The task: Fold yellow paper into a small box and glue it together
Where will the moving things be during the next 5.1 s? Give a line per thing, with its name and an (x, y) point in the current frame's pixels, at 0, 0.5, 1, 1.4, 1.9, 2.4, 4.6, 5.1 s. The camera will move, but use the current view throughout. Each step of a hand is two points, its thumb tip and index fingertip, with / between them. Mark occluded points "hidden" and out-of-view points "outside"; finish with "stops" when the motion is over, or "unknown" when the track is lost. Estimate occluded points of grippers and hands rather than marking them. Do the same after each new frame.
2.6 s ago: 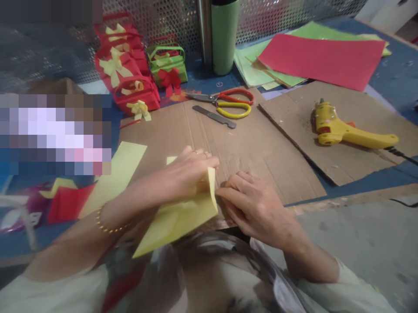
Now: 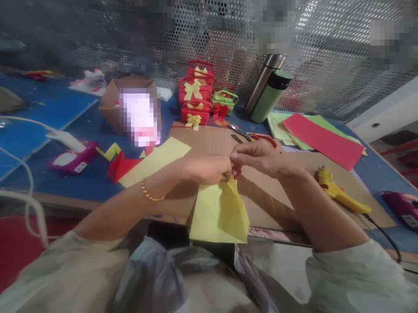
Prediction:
creased yellow paper sheet: (220, 204) (220, 208) (221, 208) (228, 209) (227, 209) (224, 207) hidden (224, 186)
left hand: (220, 179)/(223, 190) (208, 191)/(222, 207) (207, 180)/(212, 192) (191, 179)/(201, 187) (188, 194)/(203, 194) (188, 193)/(200, 197) (184, 180)/(193, 174) (198, 158)/(213, 151)
right hand: (231, 158)/(235, 170) (220, 174)/(218, 179) (218, 182)/(216, 182) (218, 184)/(209, 189) (216, 184)/(208, 193) (209, 186)/(206, 198) unknown

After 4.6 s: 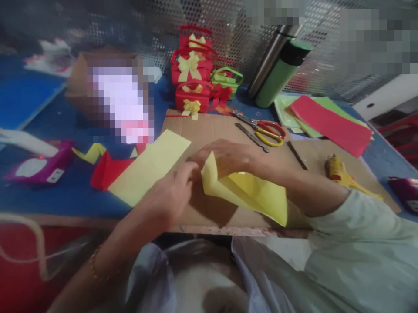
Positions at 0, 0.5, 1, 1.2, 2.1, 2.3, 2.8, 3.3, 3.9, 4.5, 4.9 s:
creased yellow paper sheet: hidden (237, 189) (215, 189) (221, 188) (229, 189) (230, 192) (234, 188) (230, 180) (232, 189) (229, 184) (226, 180)
left hand: (187, 183)/(197, 173) (205, 158)/(222, 148) unknown

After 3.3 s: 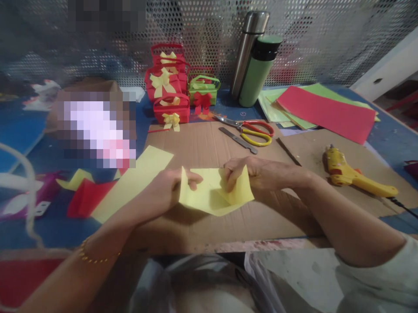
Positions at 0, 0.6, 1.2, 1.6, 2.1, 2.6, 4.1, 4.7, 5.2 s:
creased yellow paper sheet: (214, 191) (217, 201) (214, 195) (210, 192) (208, 193) (213, 195) (216, 203) (214, 205) (217, 199)
left hand: (188, 191)/(197, 191) (187, 189)/(194, 189) (194, 190)/(194, 184) (193, 193)/(198, 185) (198, 189)/(199, 174) (198, 193)/(197, 177) (199, 189)/(195, 187) (198, 189)/(195, 189) (199, 188)/(190, 185)
right hand: (235, 185)/(229, 197) (216, 183)/(227, 184) (224, 204)/(231, 187) (231, 192)/(236, 186) (223, 187)/(220, 174) (221, 192)/(220, 175) (223, 191)/(215, 186) stops

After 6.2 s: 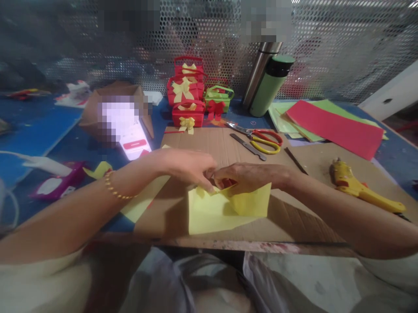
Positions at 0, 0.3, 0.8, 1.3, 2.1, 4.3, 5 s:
creased yellow paper sheet: (224, 208) (222, 204) (220, 203) (226, 203) (227, 209) (222, 209) (236, 222)
left hand: (213, 193)/(206, 182) (203, 193)/(204, 179) (196, 188)/(199, 189) (198, 189)/(195, 191) (199, 190)/(198, 189) unknown

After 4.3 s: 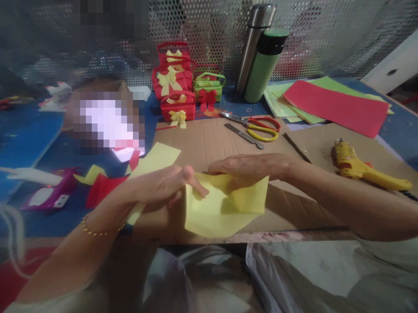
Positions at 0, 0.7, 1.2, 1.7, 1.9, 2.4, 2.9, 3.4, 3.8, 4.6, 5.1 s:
creased yellow paper sheet: (221, 203) (235, 216) (235, 219) (236, 225) (231, 233) (234, 226) (235, 231) (227, 231) (228, 236) (216, 214) (216, 222)
right hand: (230, 190)/(214, 185) (222, 187)/(215, 187) (221, 192)/(220, 193) (217, 199)/(219, 198) (215, 202)/(222, 204) (221, 196)/(232, 205) (222, 199)/(219, 208) (227, 193)/(221, 190) (222, 194)/(226, 197) (236, 191)/(212, 175) (234, 186)/(228, 193)

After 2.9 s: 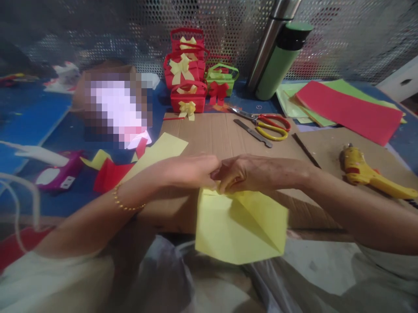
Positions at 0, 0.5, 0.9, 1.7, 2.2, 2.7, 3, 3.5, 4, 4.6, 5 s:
creased yellow paper sheet: (238, 223) (230, 223) (231, 228) (221, 207) (220, 214) (217, 214) (217, 224) (218, 226) (214, 198) (213, 176) (209, 173)
left hand: (222, 189)/(210, 186) (218, 191)/(212, 190) (215, 186)/(210, 187) (213, 176)/(195, 178) (215, 180)/(197, 183) (210, 181)/(196, 185) (212, 184)/(198, 189) (214, 188)/(199, 193) (210, 169)/(206, 177) (212, 151)/(209, 159) (208, 153)/(203, 160)
right hand: (227, 193)/(223, 201) (232, 187)/(226, 184) (228, 187)/(231, 190) (242, 186)/(218, 168) (240, 180)/(234, 187) (242, 180)/(229, 187) (227, 178)/(223, 185) (234, 187)/(228, 189) (230, 172)/(223, 168) (226, 149)/(223, 150) (228, 148)/(234, 155)

